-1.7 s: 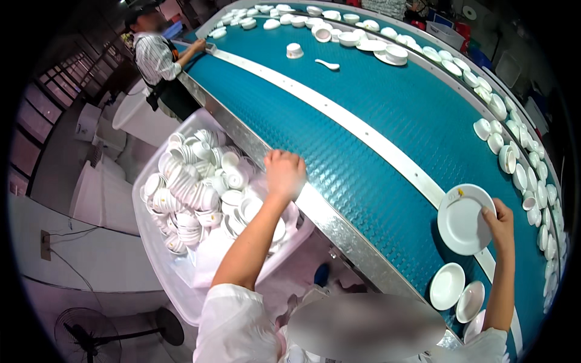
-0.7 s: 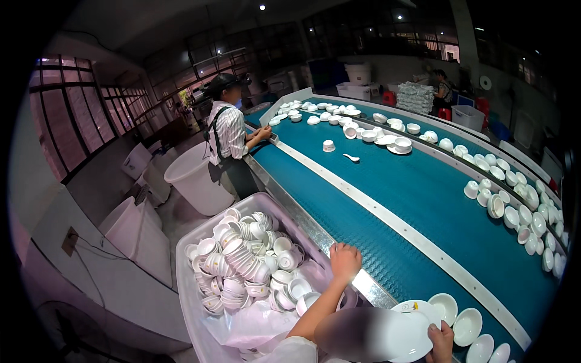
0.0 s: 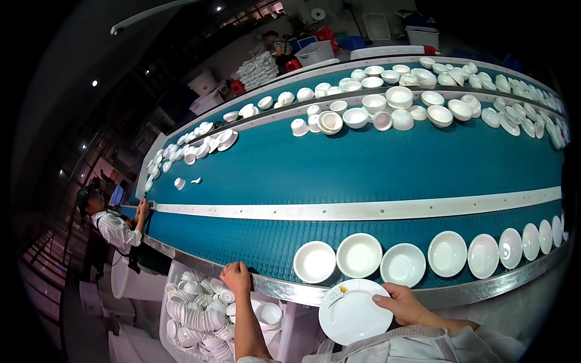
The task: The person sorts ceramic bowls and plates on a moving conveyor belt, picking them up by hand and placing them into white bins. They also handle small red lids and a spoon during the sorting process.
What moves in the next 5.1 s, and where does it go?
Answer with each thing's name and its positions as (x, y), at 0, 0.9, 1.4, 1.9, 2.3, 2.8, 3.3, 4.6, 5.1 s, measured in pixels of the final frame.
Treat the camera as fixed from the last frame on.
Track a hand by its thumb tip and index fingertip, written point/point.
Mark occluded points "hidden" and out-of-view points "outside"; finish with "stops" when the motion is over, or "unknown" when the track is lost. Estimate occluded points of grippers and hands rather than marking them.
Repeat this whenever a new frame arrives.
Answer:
white plate with yellow motif: (355, 311) (475, 197) (493, 206) (511, 201) (515, 191) hidden hidden hidden hidden
white plate with yellow motif: hidden hidden hidden (378, 157) (422, 159) (495, 202) (529, 208) (560, 186) (560, 186)
white plate with yellow motif: hidden (502, 123) (502, 123) (502, 123) (502, 123) (502, 123) (502, 123) (507, 123) (539, 136)
stack of brown-rimmed bowls: (439, 115) (439, 115) (439, 115) (439, 115) (439, 115) (439, 115) (422, 142) (507, 169) (500, 170)
wide white bowl: (459, 110) (459, 110) (459, 110) (459, 110) (459, 110) (459, 110) (459, 110) (459, 110) (470, 128)
left hand: (241, 264)/(240, 267) (353, 171)/(351, 168) (375, 126)/(369, 122) (390, 163)/(387, 156) (418, 145)/(415, 145) (464, 121)/(458, 114) (432, 124)/(427, 126) (509, 149)/(506, 153) (487, 136)/(487, 139)
right hand: (374, 299)/(368, 294) (491, 189)/(487, 188) (505, 195)/(504, 198) (521, 192)/(517, 194) (524, 178)/(520, 179) (523, 169)/(518, 171) (548, 183)/(546, 186) (501, 137)/(497, 127) (533, 151)/(528, 143)

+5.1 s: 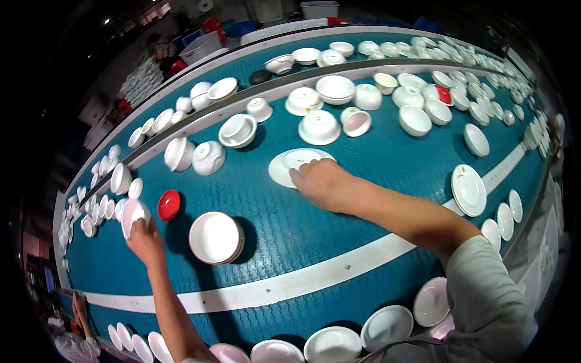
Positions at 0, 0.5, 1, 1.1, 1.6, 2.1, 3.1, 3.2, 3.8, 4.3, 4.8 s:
white plate with yellow motif: (301, 168) (487, 170) (480, 173) (479, 172) (499, 159) (516, 145) (509, 125) stops
stack of brown-rimmed bowls: (216, 238) (200, 240) (255, 233) (277, 225) (411, 178) (483, 150) (507, 141) stops
wide white bowl: (134, 218) (182, 269) stops
left hand: (152, 221)/(148, 228) (187, 226)/(180, 226) (247, 225)/(238, 224) (266, 219)/(256, 219) (405, 193)/(380, 182) (477, 147)/(471, 150) (513, 249)/(510, 247) (500, 274)/(496, 271) (481, 283)/(469, 275) (501, 264)/(489, 257) (506, 242)/(491, 248)
right hand: (310, 187)/(296, 174) (498, 160)/(494, 161) (485, 172)/(486, 166) (484, 171)/(485, 167) (502, 155)/(500, 153) (520, 150)/(520, 151) (525, 205)/(521, 200) (527, 204)/(523, 198) (528, 199)/(525, 193) (534, 190)/(532, 185) (537, 185)/(536, 182)

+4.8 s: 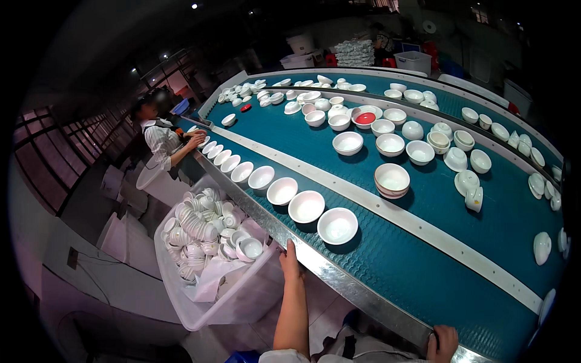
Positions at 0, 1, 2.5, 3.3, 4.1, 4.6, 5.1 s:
left hand: (287, 242)/(291, 245) (323, 272)/(319, 274) (392, 314)/(375, 310) (419, 332)/(405, 328) (444, 352)/(439, 349) (459, 360)/(449, 350) (504, 350)/(499, 350)
right hand: (433, 337)/(437, 328) (466, 351)/(469, 343) (503, 362)/(506, 356) unknown

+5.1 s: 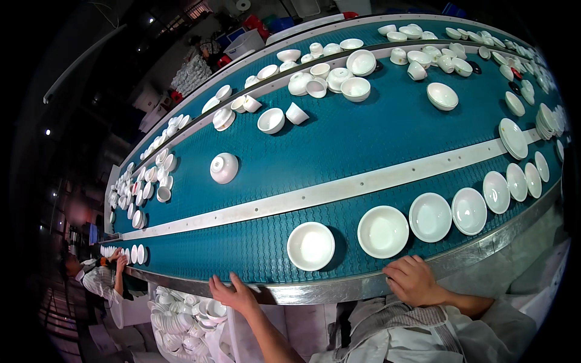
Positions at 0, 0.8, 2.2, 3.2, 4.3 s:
white plate with yellow motif: (513, 138) (513, 138) (513, 138) (513, 138) (538, 124)
small white bowl: (271, 121) (269, 128) (555, 189) hidden hidden
small white cup: (297, 113) (297, 119) (553, 213) hidden hidden
stack of shallow white dishes: (442, 96) (442, 96) (442, 96) (489, 112) (536, 120)
left hand: (234, 275)/(215, 277) (293, 120)/(286, 119) (533, 149)/(536, 140) (497, 123)/(494, 124) (537, 117)/(531, 117)
right hand: (392, 283)/(388, 271) (428, 175)/(424, 164) (553, 214)/(554, 202) (526, 219)/(525, 218) (546, 181)/(545, 180)

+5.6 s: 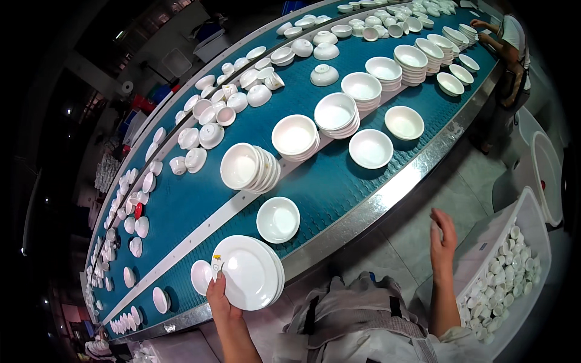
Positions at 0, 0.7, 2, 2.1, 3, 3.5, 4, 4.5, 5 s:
white plate with yellow motif: (245, 272) (240, 203) (340, 131) stops
white ceramic bowl: (403, 123) (326, 190) (352, 154) (359, 149) (382, 77) (426, 58) stops
left hand: (220, 271)/(224, 263) (219, 208)/(218, 207) (332, 164)/(327, 165) (338, 167)/(331, 168) (382, 140)/(365, 136) (391, 131)/(373, 125) (411, 116)/(390, 110) (414, 112)/(398, 104) (415, 111)/(406, 102)
right hand: (435, 226)/(438, 213) (341, 204)/(333, 195) (366, 165)/(365, 159) (372, 154)/(370, 151) (403, 107)/(394, 93) (405, 83)/(401, 78) (412, 77)/(410, 73) (418, 71)/(418, 68) (426, 66)/(425, 63)

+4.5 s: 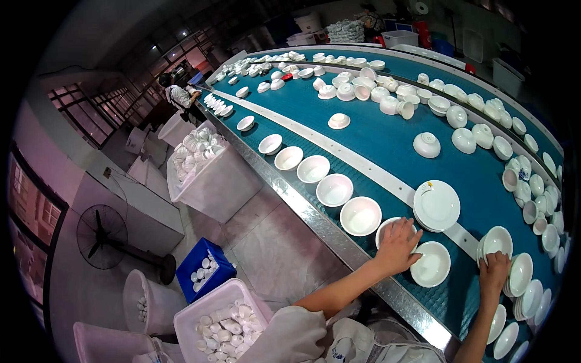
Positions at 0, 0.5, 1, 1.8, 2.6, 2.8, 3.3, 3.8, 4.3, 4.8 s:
left hand: (418, 255)/(420, 231) (423, 258)/(430, 244) (429, 261)/(435, 247) (436, 266)/(440, 249) (429, 292)/(419, 281) (435, 299)/(425, 288) (450, 314)/(443, 306) (462, 326)/(457, 319) (474, 338)/(472, 331) (482, 351)/(484, 347)
right hand: (485, 261)/(489, 259) (498, 273)/(501, 271) (510, 286)/(513, 284) (521, 303)/(525, 300) (529, 320)/(533, 316) unknown

